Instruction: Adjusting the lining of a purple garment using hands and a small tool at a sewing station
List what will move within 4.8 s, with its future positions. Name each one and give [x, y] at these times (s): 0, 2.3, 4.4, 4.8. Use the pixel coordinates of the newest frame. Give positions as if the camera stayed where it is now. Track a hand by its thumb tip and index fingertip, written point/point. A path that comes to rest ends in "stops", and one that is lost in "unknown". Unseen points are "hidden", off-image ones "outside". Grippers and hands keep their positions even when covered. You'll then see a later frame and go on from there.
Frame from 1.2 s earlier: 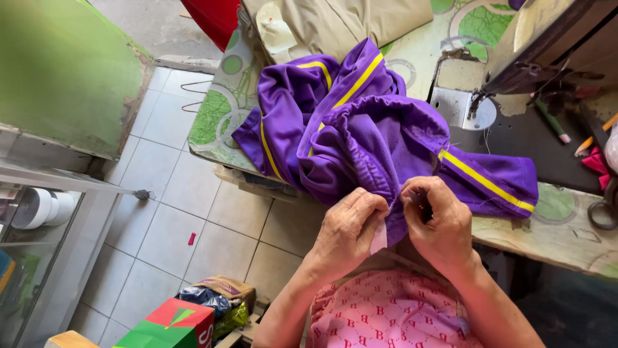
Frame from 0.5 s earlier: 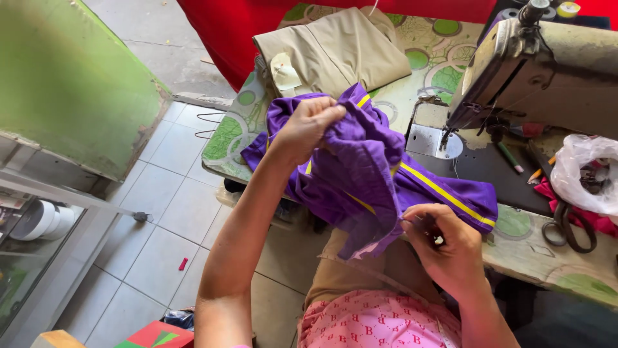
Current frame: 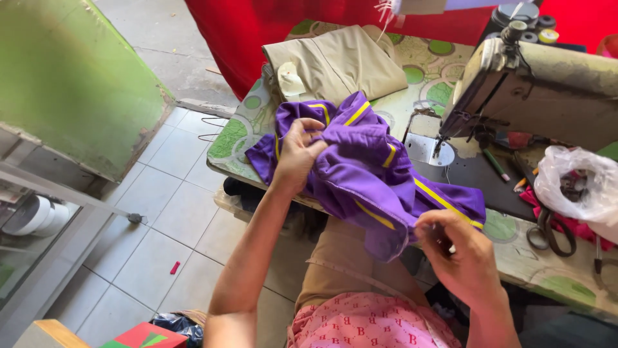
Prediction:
purple track pants with yellow stripes: [357, 169] [345, 146] stops
small dark metal thread snips: [440, 238] [416, 207] [425, 213] [423, 213]
left hand: [327, 145]/[321, 126] [375, 8]/outside unknown
right hand: [421, 231]/[422, 228] [400, 213]/[400, 203] [404, 214]/[406, 206] [399, 213]/[402, 207]

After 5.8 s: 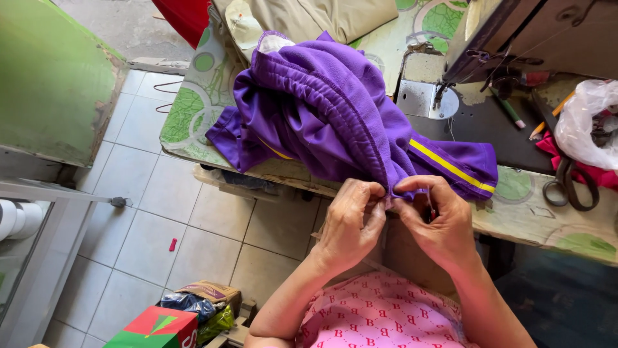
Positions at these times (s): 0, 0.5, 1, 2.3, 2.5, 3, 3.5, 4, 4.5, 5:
small dark metal thread snips: [428, 206] [431, 208] [430, 204] [407, 205] [402, 203] [436, 199] [439, 199] [406, 196] stops
left hand: [382, 201]/[383, 194] [390, 197]/[388, 191] [394, 199]/[393, 195] [397, 199]/[397, 199] [395, 198]/[395, 198] [390, 202]/[393, 199] [394, 186]/[393, 183] [395, 189]/[393, 189] stops
right hand: [400, 201]/[402, 192] [404, 196]/[407, 191] [405, 197]/[408, 191] [405, 209]/[405, 200] [404, 208]/[403, 199] [415, 186]/[415, 187] [416, 189]/[424, 184] [406, 201]/[408, 188] stops

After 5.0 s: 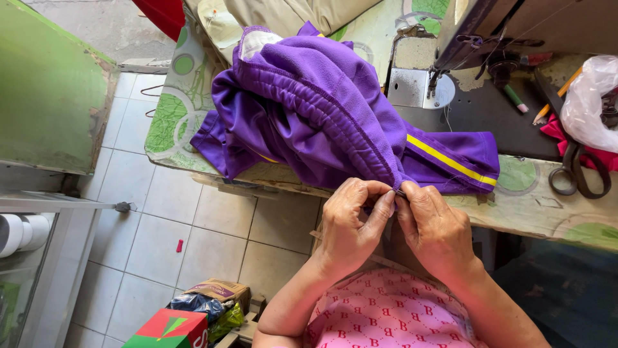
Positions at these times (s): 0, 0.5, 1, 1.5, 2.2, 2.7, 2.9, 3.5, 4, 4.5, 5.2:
small dark metal thread snips: [401, 194] [416, 203] [416, 201] [418, 213] [399, 196] [405, 196] [403, 193] [413, 204] [429, 192] [399, 188] [394, 187]
left hand: [390, 192]/[390, 192] [387, 194]/[388, 193] [379, 194]/[385, 193] [383, 189]/[380, 188] [386, 193]/[385, 194] [390, 194]/[391, 192] [391, 195]/[392, 193] [380, 199]/[383, 198] [389, 183]/[389, 178] [385, 182]/[383, 184] [386, 185]/[385, 185]
right hand: [399, 198]/[399, 185] [401, 197]/[401, 189] [400, 187]/[403, 192] [397, 206]/[404, 191] [402, 201]/[403, 189] [401, 198]/[401, 189] [400, 196]/[401, 186] [397, 190]/[396, 190] [410, 179]/[412, 175] [399, 193]/[401, 181] [395, 191]/[394, 181]

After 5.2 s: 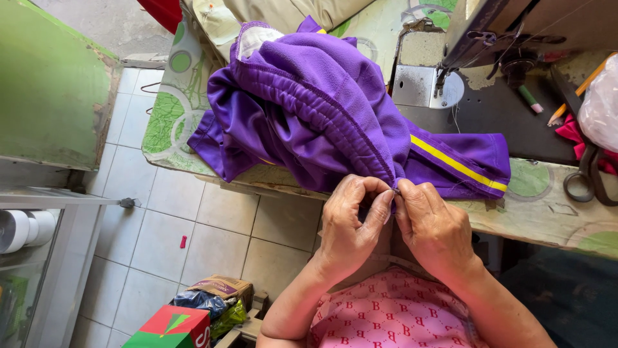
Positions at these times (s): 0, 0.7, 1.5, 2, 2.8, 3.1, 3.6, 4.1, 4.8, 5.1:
small dark metal thread snips: [397, 192] [435, 179] [399, 188] [399, 188] [410, 202] [429, 181] [426, 197] [395, 187] stops
left hand: [388, 192]/[387, 192] [380, 191]/[380, 190] [383, 184]/[382, 183] [383, 184]/[383, 185] [379, 192]/[377, 194] [378, 200]/[380, 201] [385, 183]/[384, 178] [383, 182]/[383, 187] stops
right hand: [398, 196]/[397, 186] [416, 169]/[419, 175] [398, 192]/[400, 182] [397, 192]/[397, 185] [397, 192]/[394, 186] [415, 175]/[415, 175] [408, 186]/[412, 177] [396, 192]/[397, 181] [398, 192]/[401, 181] [396, 191]/[399, 174]

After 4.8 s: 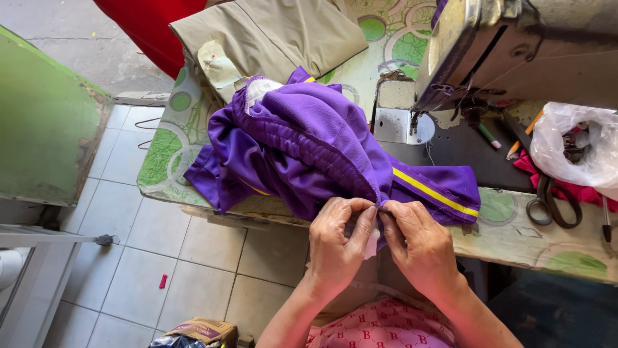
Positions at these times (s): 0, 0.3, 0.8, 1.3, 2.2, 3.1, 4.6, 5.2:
small dark metal thread snips: [383, 212] [381, 209] [393, 229] [392, 226] [381, 214] [380, 213] [394, 225] [405, 212]
left hand: [372, 210]/[371, 211] [370, 210]/[369, 212] [366, 216]/[368, 215] [368, 216]/[366, 213] [368, 211]/[366, 211] [364, 212]/[364, 212] [361, 216]/[360, 214] [367, 201]/[364, 197]
right hand: [383, 216]/[386, 206] [382, 216]/[384, 201] [382, 214]/[379, 214] [381, 213]/[379, 211] [381, 218]/[382, 208] [380, 218]/[381, 206] [378, 214]/[375, 210] [389, 201]/[387, 202]

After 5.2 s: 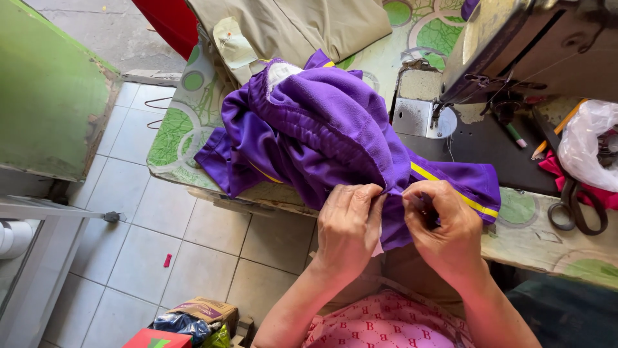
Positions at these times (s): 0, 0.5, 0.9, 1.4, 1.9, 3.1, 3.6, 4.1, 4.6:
small dark metal thread snips: [425, 208] [394, 203] [393, 199] [393, 200] [414, 211] [395, 197] [398, 197] [393, 199] [416, 218]
left hand: [386, 194]/[383, 190] [380, 198]/[381, 195] [382, 200]/[381, 199] [381, 200]/[382, 202] [380, 202]/[380, 203] [383, 194]/[383, 195] [384, 197]/[384, 196] [380, 200]/[382, 199] [379, 203]/[378, 202]
right hand: [408, 196]/[406, 197] [395, 209]/[395, 200] [395, 206]/[398, 194] [394, 205]/[397, 190] [395, 202]/[402, 197] [397, 206]/[399, 190] [397, 203]/[400, 191] [394, 204]/[397, 190] [398, 204]/[399, 207]

